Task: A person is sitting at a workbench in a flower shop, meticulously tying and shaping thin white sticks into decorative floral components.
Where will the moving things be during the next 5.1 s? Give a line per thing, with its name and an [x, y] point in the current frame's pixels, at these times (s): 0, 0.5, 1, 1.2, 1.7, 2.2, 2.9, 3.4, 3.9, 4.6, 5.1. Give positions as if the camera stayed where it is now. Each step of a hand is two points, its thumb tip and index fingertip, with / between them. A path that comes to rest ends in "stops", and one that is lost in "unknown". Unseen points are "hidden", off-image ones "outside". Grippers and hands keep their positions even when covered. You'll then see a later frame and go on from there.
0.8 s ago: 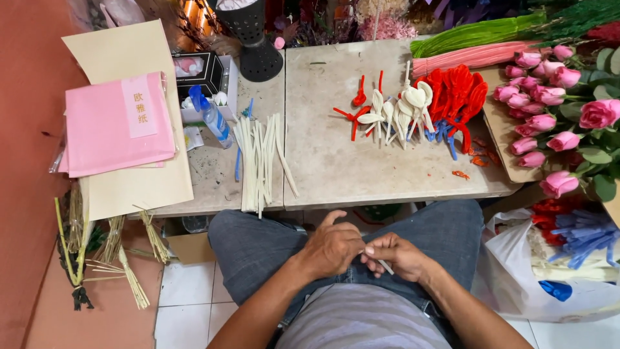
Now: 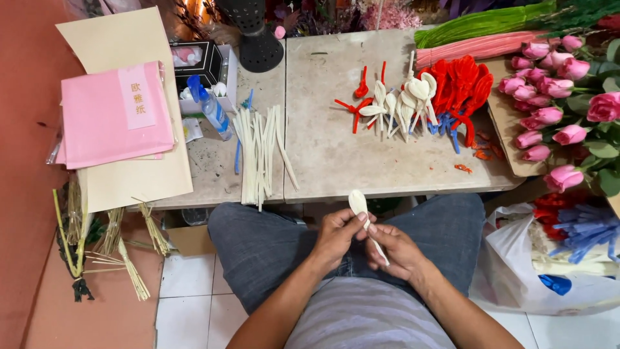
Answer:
white pipe-cleaner petal with stem: [365, 221] [366, 226] [372, 225] [373, 224] [366, 232] [365, 235] [367, 228] [365, 236] [366, 239] stops
left hand: [366, 212]/[371, 218] [370, 227]/[371, 229] [368, 240]/[370, 240] [367, 242]/[367, 239] [365, 208]/[364, 208] [360, 210]/[358, 216] [360, 201]/[358, 208] [365, 196]/[378, 202] [359, 198]/[379, 210] [358, 199]/[379, 209] [355, 201]/[378, 210]
right hand: [369, 226]/[360, 235] [364, 215]/[363, 220] [375, 207]/[377, 220] [377, 206]/[378, 219] [358, 234]/[362, 232] [363, 240]/[366, 244] [366, 218]/[362, 227] [361, 217]/[354, 227] [366, 219]/[353, 229] [365, 215]/[354, 228] [366, 212]/[355, 224]

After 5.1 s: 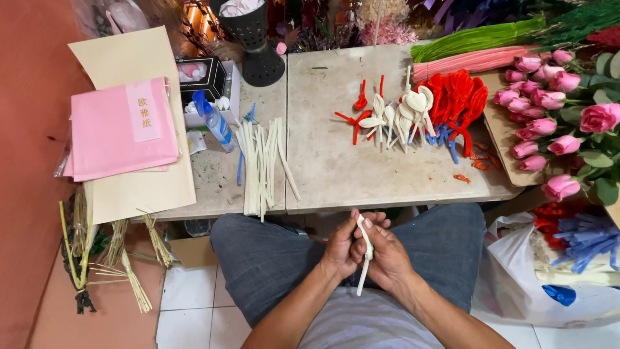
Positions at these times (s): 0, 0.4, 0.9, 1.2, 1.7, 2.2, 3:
white pipe-cleaner petal with stem: [368, 249] [367, 248] [370, 233] [366, 227] [363, 220] [366, 221] [359, 211]
left hand: [356, 210]/[378, 219] [355, 209]/[380, 217] [359, 211]/[376, 220] [366, 205]/[368, 215] [362, 203]/[363, 210] [369, 209]/[369, 212] [363, 214]/[364, 214]
right hand: [367, 221]/[355, 233] [364, 222]/[353, 237] [365, 230]/[360, 248] [358, 227]/[357, 234] [362, 232]/[357, 242] [363, 231]/[362, 240] [358, 237]/[364, 253]

